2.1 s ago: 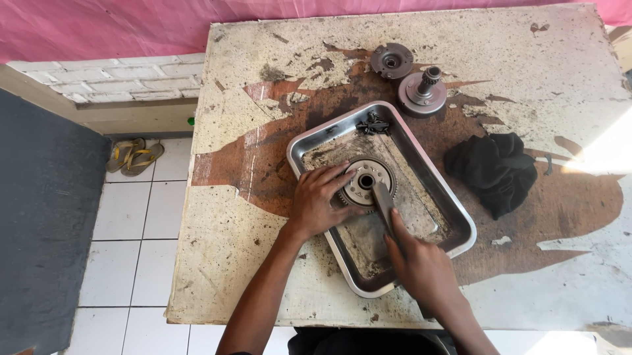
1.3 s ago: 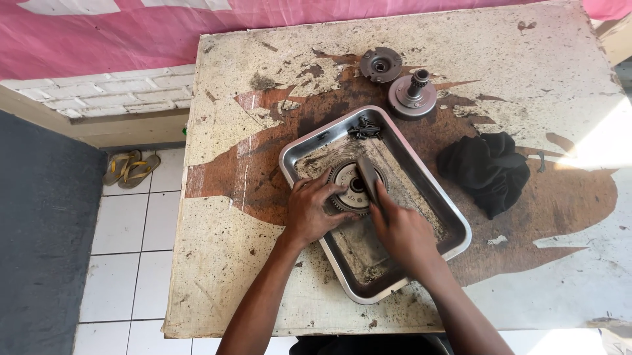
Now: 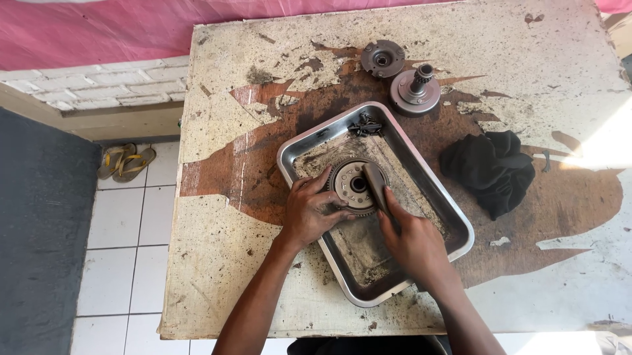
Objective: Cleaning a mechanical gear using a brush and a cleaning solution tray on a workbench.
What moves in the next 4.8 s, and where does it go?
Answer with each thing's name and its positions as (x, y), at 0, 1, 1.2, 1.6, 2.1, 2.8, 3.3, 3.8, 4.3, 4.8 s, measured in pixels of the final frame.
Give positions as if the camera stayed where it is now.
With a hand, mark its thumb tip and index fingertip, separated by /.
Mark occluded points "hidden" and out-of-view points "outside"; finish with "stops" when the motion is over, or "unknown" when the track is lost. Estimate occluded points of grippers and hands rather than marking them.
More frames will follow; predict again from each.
long-handled wire brush: (388, 215) (394, 202) (396, 203) (408, 230) (420, 235) (387, 228) (400, 230) (393, 226) (372, 210) (442, 195)
left hand: (349, 213)/(341, 205) (355, 217)/(362, 199) (347, 215)/(361, 209) (350, 214)/(344, 173) (351, 216)/(340, 166) (350, 215)/(332, 158) (348, 213)/(323, 156) (352, 217)/(324, 154) (349, 218)/(326, 156) (367, 223)/(356, 151)
right hand: (380, 218)/(384, 190) (388, 204)/(387, 185) (389, 207)/(390, 188) (399, 246)/(396, 217) (418, 248)/(404, 220) (382, 239)/(365, 209) (397, 242)/(385, 213) (384, 237)/(378, 210) (364, 218)/(358, 190) (435, 211)/(440, 186)

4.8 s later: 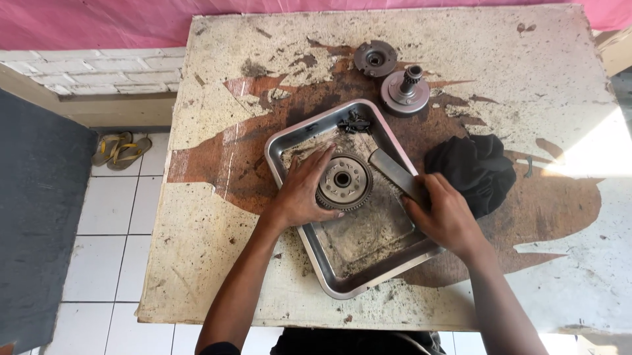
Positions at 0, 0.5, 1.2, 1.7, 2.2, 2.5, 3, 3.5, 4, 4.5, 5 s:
round metal gear: (343, 181) (342, 185) (342, 182) (341, 183) (343, 184) (344, 187) (344, 187) (333, 163) (335, 161) stops
long-handled wire brush: (415, 191) (387, 171) (378, 178) (376, 187) (412, 205) (390, 234) (361, 190) (390, 192) (365, 208) (362, 205) (350, 166)
left hand: (341, 215)/(335, 143) (337, 217)/(336, 149) (330, 218)/(341, 151) (331, 214)/(342, 149) (341, 216)/(340, 152) (356, 221)/(337, 154) (347, 222)/(328, 160) (341, 196)/(313, 140) (343, 199)/(311, 133) (342, 199)/(311, 134) (335, 190)/(316, 133)
right hand: (407, 206)/(413, 182) (387, 185)/(367, 165) (361, 209)/(355, 186) (357, 216)/(350, 191) (399, 226)/(408, 184) (383, 248)/(388, 206) (353, 203)/(356, 168) (370, 204)/(385, 167) (355, 212)/(358, 178) (355, 215)/(357, 181) (343, 176)/(344, 147)

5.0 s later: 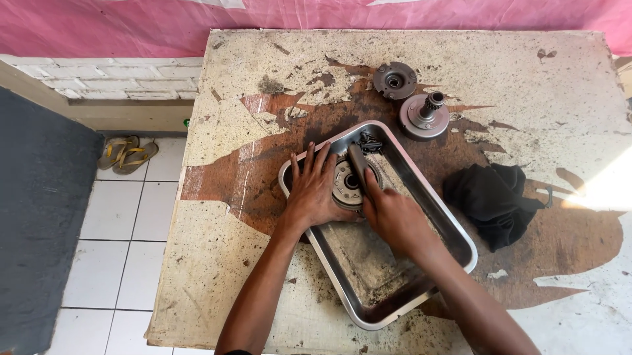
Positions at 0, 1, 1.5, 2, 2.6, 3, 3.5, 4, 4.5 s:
long-handled wire brush: (371, 193) (374, 201) (407, 239) (395, 235) (383, 234) (379, 229) (370, 202) (385, 237) (374, 206)
right hand: (364, 204)/(365, 174) (367, 216)/(370, 177) (403, 261)/(410, 226) (392, 255)/(398, 223) (378, 254)/(381, 220) (375, 250)/(378, 219) (364, 218)/(368, 187) (379, 260)/(387, 226) (364, 221)/(373, 190)

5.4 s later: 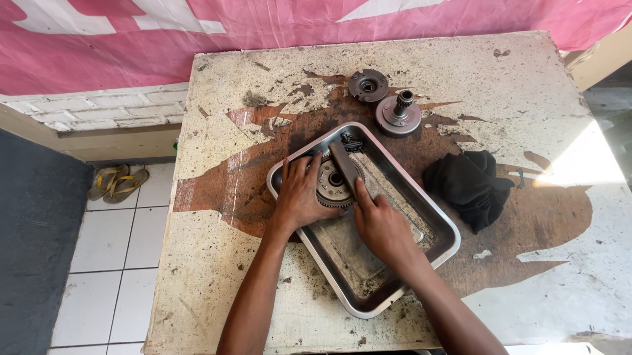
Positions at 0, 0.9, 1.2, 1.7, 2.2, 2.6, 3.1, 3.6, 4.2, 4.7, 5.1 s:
long-handled wire brush: (358, 189) (360, 194) (374, 237) (344, 187) (368, 213) (361, 205) (356, 186) (366, 222) (371, 234) (355, 187) (368, 218)
left hand: (339, 211)/(319, 153) (341, 209)/(318, 145) (345, 215)/(314, 144) (342, 210)/(309, 142) (343, 216)/(311, 141) (341, 211)/(315, 144) (341, 210)/(316, 145) (346, 213)/(315, 143) (340, 210)/(320, 146) (343, 212)/(320, 149) (344, 218)/(313, 154)
right hand: (354, 208)/(356, 178) (356, 211)/(357, 184) (372, 261)/(377, 227) (339, 199)/(343, 175) (363, 230)/(369, 201) (356, 224)/(359, 196) (348, 203)/(352, 178) (361, 243)/(369, 213) (367, 257)/(369, 226) (346, 208)/(351, 180) (363, 238)/(371, 207)

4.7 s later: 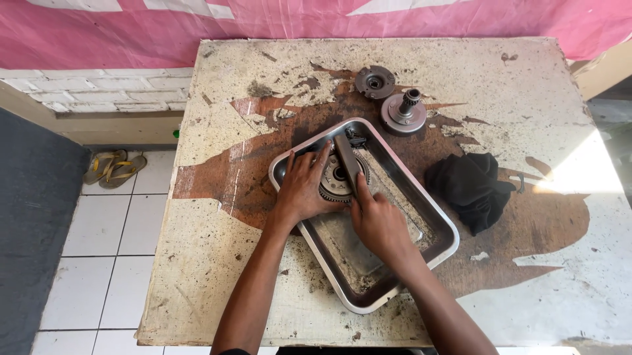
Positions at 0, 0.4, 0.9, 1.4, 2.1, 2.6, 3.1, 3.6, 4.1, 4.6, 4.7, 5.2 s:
long-handled wire brush: (360, 182) (372, 214) (371, 215) (356, 176) (361, 181) (373, 220) (362, 184) (355, 195) (379, 227) (368, 200) (377, 226) (365, 189)
left hand: (346, 207)/(326, 143) (347, 213)/(319, 148) (345, 207)/(321, 153) (345, 208)/(321, 154) (350, 213)/(320, 149) (350, 210)/(321, 149) (345, 205)/(320, 154) (340, 200)/(319, 152) (345, 211)/(323, 145) (343, 206)/(322, 154) stops
right hand: (350, 203)/(357, 175) (366, 234)/(376, 203) (366, 241)/(370, 208) (347, 192)/(354, 168) (353, 196)/(362, 171) (367, 240)/(376, 211) (353, 203)/(359, 177) (349, 213)/(352, 187) (373, 247)/(383, 220) (361, 216)/(364, 191) (370, 244)/(374, 216) (355, 203)/(359, 180)

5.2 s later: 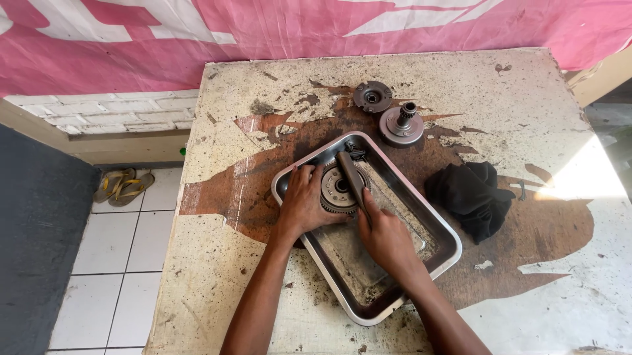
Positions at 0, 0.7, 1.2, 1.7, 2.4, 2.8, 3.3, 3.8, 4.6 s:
long-handled wire brush: (366, 199) (368, 201) (379, 229) (376, 229) (366, 219) (360, 209) (377, 231) (361, 190) (368, 205)
right hand: (357, 214)/(361, 191) (364, 214)/(369, 191) (374, 247)/(381, 220) (372, 246)/(371, 222) (360, 232)/(366, 207) (352, 225)/(355, 201) (372, 249)/(374, 225) (353, 205)/(356, 183) (360, 218)/(362, 195)

